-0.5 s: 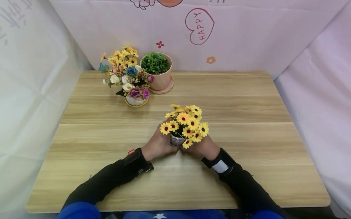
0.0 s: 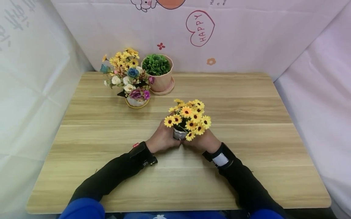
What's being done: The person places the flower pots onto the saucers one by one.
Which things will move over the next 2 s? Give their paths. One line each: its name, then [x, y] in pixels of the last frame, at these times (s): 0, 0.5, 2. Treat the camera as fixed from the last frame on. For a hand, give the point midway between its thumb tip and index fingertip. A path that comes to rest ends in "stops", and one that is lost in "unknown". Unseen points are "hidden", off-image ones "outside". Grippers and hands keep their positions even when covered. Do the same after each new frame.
small white pot of yellow daisies: [186, 120] [188, 112] [192, 85]
left hand: [184, 128] [185, 123] [190, 96]
right hand: [186, 132] [186, 126] [190, 99]

